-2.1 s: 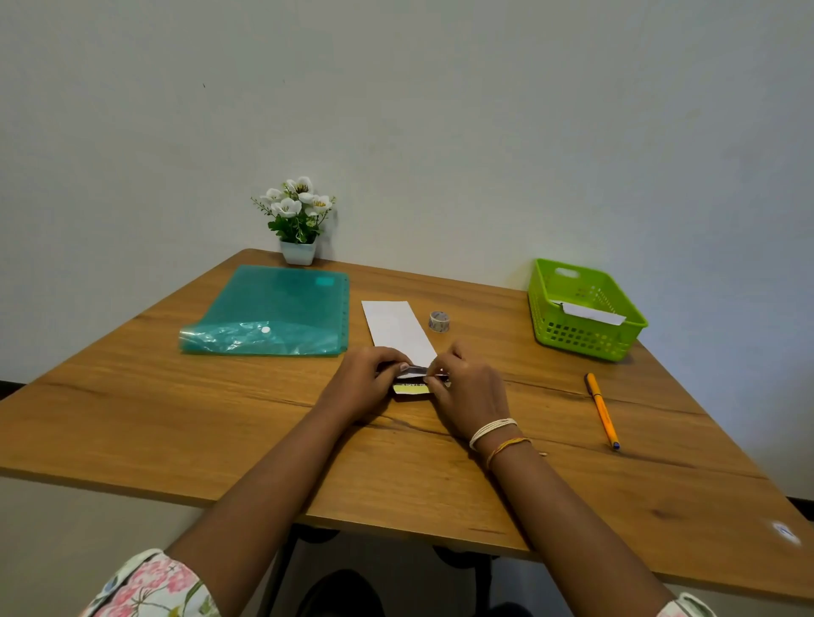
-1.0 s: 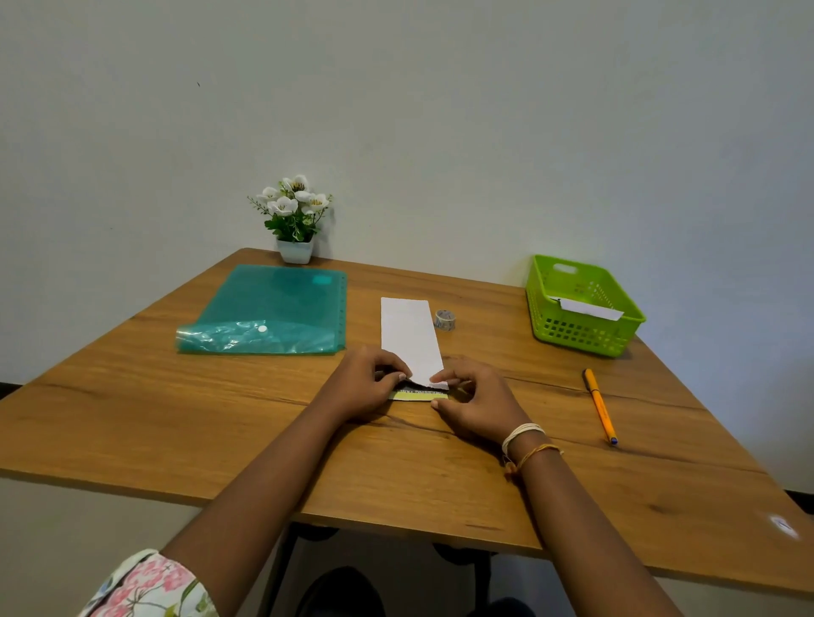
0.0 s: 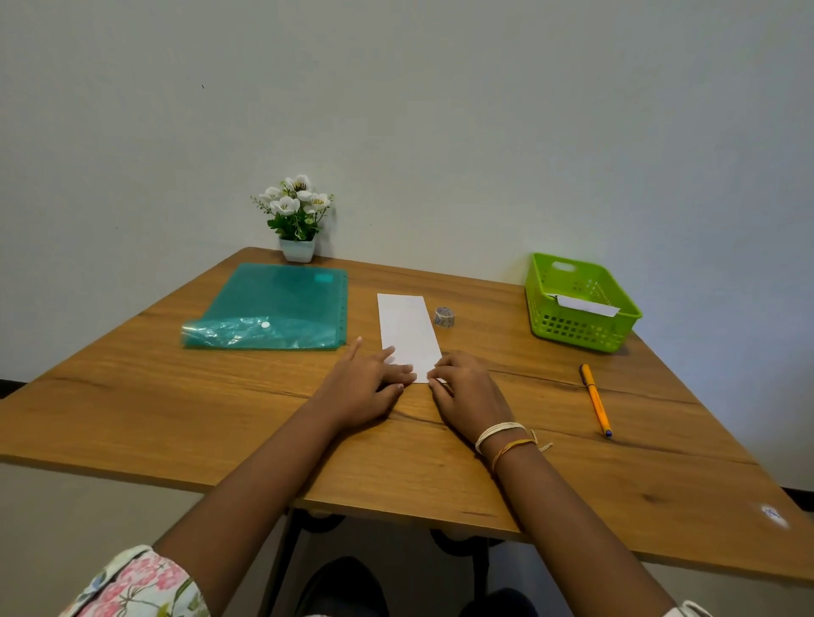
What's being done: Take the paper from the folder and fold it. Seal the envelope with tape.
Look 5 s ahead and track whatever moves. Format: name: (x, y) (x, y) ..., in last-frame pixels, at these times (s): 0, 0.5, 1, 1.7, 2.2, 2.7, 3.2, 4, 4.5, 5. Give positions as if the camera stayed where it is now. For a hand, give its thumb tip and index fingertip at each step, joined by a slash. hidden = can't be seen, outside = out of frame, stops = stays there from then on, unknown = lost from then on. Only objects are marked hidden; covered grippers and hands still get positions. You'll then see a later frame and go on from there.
white envelope: (410, 336) (408, 337) (395, 335) (397, 311) (441, 337) (450, 357) stops
left hand: (404, 379)/(419, 368) (404, 391)/(415, 369) (423, 392)/(418, 363) (367, 340)/(368, 310) (369, 345)/(379, 349) (373, 335)/(367, 341) (394, 322)/(382, 314) (435, 316)/(429, 304) (433, 317)/(435, 316) (434, 320)/(439, 319)
right hand: (432, 379)/(428, 377) (444, 386)/(436, 377) (434, 367)/(439, 370) (422, 333)/(420, 341) (516, 338)/(542, 341) (529, 374)/(524, 369) (497, 346)/(504, 347) (442, 317)/(438, 316) (443, 322)/(443, 307) (447, 317)/(447, 314)

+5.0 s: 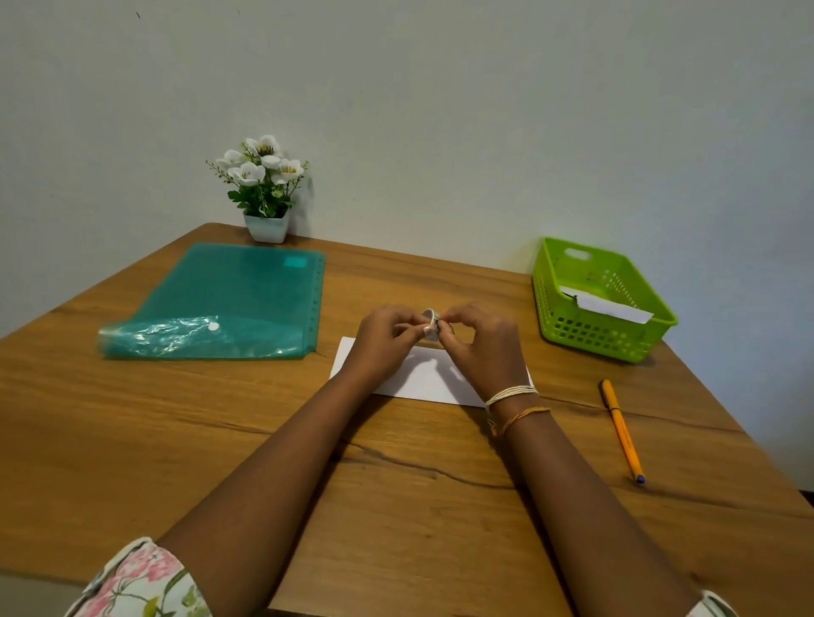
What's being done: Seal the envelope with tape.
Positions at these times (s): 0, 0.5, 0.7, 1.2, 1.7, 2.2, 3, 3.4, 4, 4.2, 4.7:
small piece of patterned tape: hidden (464, 311) (465, 319) (473, 314) (519, 360) (516, 362) (516, 364) (516, 366) hidden hidden hidden
left hand: (426, 324)/(432, 323) (415, 332)/(420, 330) (421, 330)/(423, 325) (440, 332)/(442, 314) (475, 376)/(470, 351) (476, 377)/(470, 353) (476, 377)/(468, 351) stops
right hand: (442, 321)/(442, 317) (470, 314)/(471, 312) (469, 321)/(470, 321) (475, 319)/(477, 319) (527, 359)/(525, 362) (521, 368)/(519, 372) (525, 373)/(514, 373) (527, 383)/(516, 375) (517, 376)/(506, 356) (515, 377)/(507, 356) (509, 384)/(512, 358)

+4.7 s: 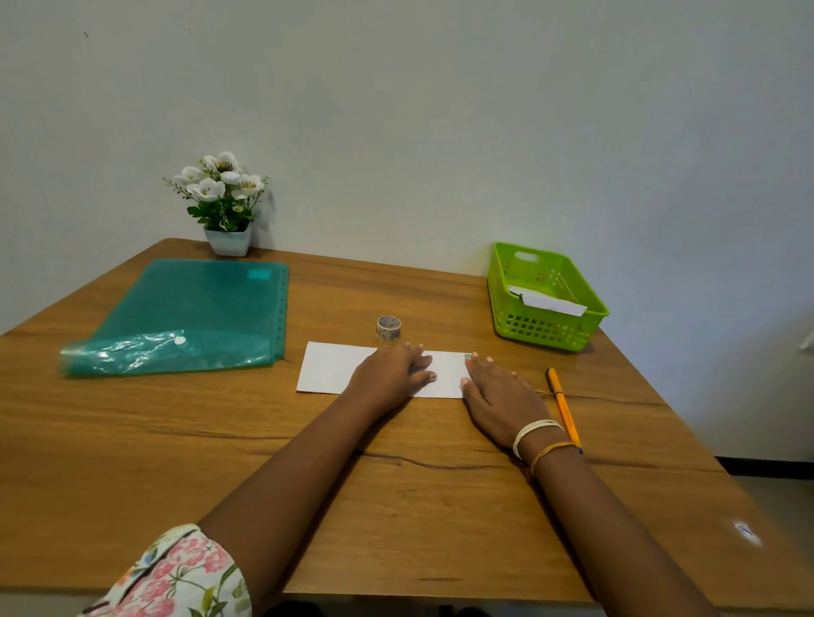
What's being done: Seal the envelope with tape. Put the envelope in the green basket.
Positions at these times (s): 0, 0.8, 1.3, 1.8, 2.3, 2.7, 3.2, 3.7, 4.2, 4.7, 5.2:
white envelope: (408, 371) (396, 386) (425, 433) (460, 382) (555, 300) (570, 269) (553, 289) (547, 297) stops
small roll of patterned tape: (388, 328) (388, 328) (388, 328) (388, 328) (388, 328) (388, 328) (388, 328) (388, 328) (388, 328) (391, 327) (445, 317)
small piece of patterned tape: hidden (464, 353) (446, 355) (437, 291) (549, 223) (545, 238) hidden hidden hidden hidden hidden
orange pen: (565, 411) (565, 411) (565, 411) (565, 411) (565, 411) (565, 411) (565, 411) (565, 411) (540, 378) (458, 335) (476, 317)
left hand: (434, 371)/(426, 347) (445, 380)/(427, 349) (445, 395)/(404, 364) (459, 324)/(438, 333) (519, 351)/(513, 350) (554, 299)/(540, 293) (549, 285)/(528, 287) (536, 312)/(517, 285) (459, 363)/(464, 355) (397, 330)/(383, 308) (448, 321)/(441, 295)
right hand: (465, 377)/(468, 354) (480, 373)/(474, 356) (482, 374)/(475, 365) (477, 374)/(480, 354) (571, 303)/(573, 296) (581, 296)/(582, 283) (569, 277)/(573, 282) (593, 291)/(603, 297) (542, 396)/(542, 383) (460, 343)/(464, 340) (476, 320)/(482, 326)

